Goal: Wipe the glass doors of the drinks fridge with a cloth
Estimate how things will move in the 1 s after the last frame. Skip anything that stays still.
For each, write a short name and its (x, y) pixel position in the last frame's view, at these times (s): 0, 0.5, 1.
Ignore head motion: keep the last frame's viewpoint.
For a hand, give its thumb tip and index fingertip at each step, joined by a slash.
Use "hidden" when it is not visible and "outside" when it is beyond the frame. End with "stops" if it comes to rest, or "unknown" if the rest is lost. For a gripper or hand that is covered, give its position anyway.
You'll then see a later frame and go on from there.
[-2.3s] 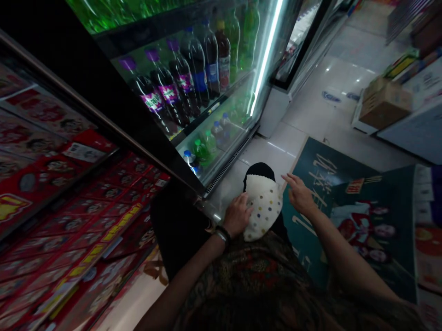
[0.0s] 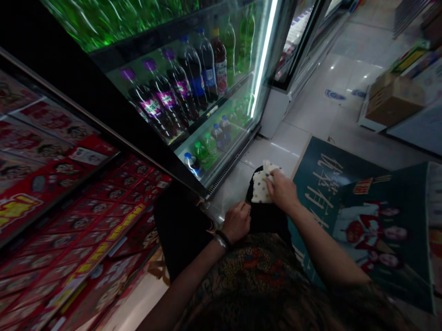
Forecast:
white polka-dot cloth: (264, 184) (260, 185) (252, 167)
left hand: (247, 214)/(251, 214) (243, 215)/(247, 215) (139, 176)/(144, 163)
right hand: (266, 181)/(270, 177) (261, 203)/(258, 187) (258, 157)/(256, 160)

